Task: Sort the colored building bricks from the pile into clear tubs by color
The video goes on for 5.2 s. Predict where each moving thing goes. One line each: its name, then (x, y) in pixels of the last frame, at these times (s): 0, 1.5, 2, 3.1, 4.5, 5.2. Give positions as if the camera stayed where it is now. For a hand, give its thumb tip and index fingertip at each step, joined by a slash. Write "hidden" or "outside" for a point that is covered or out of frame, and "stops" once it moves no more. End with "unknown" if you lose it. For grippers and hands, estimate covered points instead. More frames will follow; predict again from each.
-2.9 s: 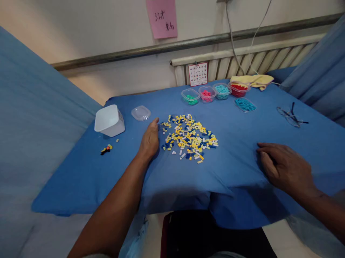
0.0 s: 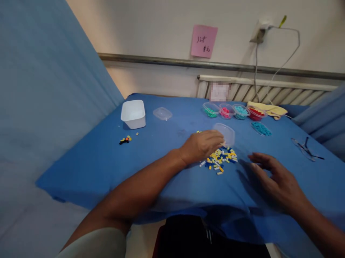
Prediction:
clear plastic lid: (224, 134) (233, 131) (233, 130) (232, 128) hidden (236, 126)
pile of yellow, white and blue bricks: (218, 156) (218, 156) (218, 156) (223, 144) (210, 138) (210, 138)
left hand: (222, 147)/(223, 144) (165, 121)/(163, 117) (183, 123)/(182, 120) (215, 149)/(213, 136) (205, 120)/(202, 128) (196, 112)/(195, 122)
right hand: (248, 165)/(250, 155) (233, 139)/(234, 136) (234, 137)/(232, 134) (230, 136)/(231, 130) (225, 128)/(221, 125) (216, 144)/(212, 143)

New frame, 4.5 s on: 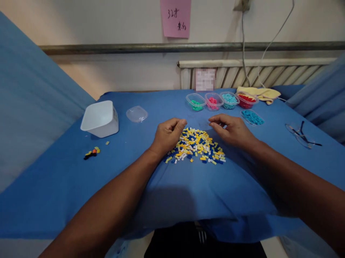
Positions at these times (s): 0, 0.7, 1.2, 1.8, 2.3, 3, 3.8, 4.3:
left hand: (185, 121)/(185, 129) (174, 112)/(178, 122) (177, 115)/(180, 124) (178, 117)/(180, 127) (178, 115)/(179, 125) (178, 116)/(180, 125) (175, 114)/(176, 123) (175, 115)/(177, 124)
right hand: (211, 126)/(207, 123) (204, 146)/(199, 144) (205, 146)/(202, 144) (203, 145)/(200, 144) (230, 123)/(225, 120) (218, 142)/(213, 145) (221, 149)/(219, 150) (232, 127)/(230, 126)

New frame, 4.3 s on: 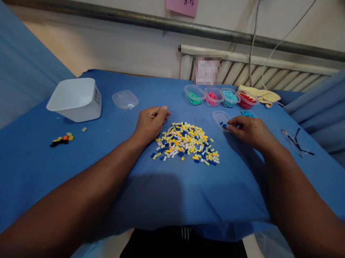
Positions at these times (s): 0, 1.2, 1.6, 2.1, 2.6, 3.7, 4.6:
right hand: (229, 127)/(227, 125) (226, 129)/(225, 129) (229, 128)/(228, 127) (220, 131)/(218, 131) (209, 137)/(205, 138) (232, 127)/(233, 128) (208, 146)/(204, 146)

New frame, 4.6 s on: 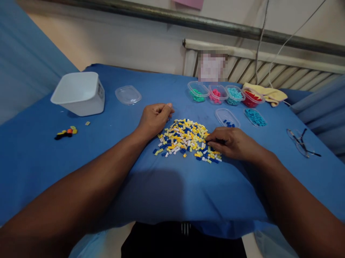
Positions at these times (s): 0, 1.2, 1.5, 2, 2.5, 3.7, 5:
right hand: (210, 143)/(206, 144) (224, 129)/(222, 130) (240, 125)/(239, 126) (218, 145)/(216, 145) (215, 141)/(212, 141) (237, 122)/(235, 120) (228, 125)/(226, 124)

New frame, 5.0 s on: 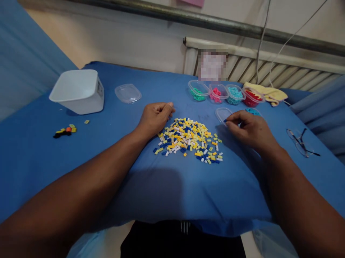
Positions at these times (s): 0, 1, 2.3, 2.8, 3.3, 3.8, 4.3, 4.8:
right hand: (227, 124)/(226, 123) (223, 127)/(220, 126) (228, 124)/(228, 125) (218, 129)/(216, 129) (205, 145)/(203, 147) (204, 148)/(203, 149) (233, 120)/(232, 119) (233, 117)/(233, 119)

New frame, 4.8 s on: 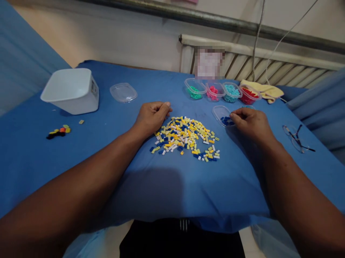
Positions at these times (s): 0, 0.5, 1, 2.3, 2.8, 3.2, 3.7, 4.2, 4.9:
right hand: (230, 115)/(230, 117) (218, 165)/(207, 156) (207, 147)/(204, 146) (234, 114)/(235, 111) (219, 127)/(216, 126) (211, 135)/(208, 136) (211, 164)/(208, 163) (224, 123)/(222, 124) (207, 135)/(205, 137)

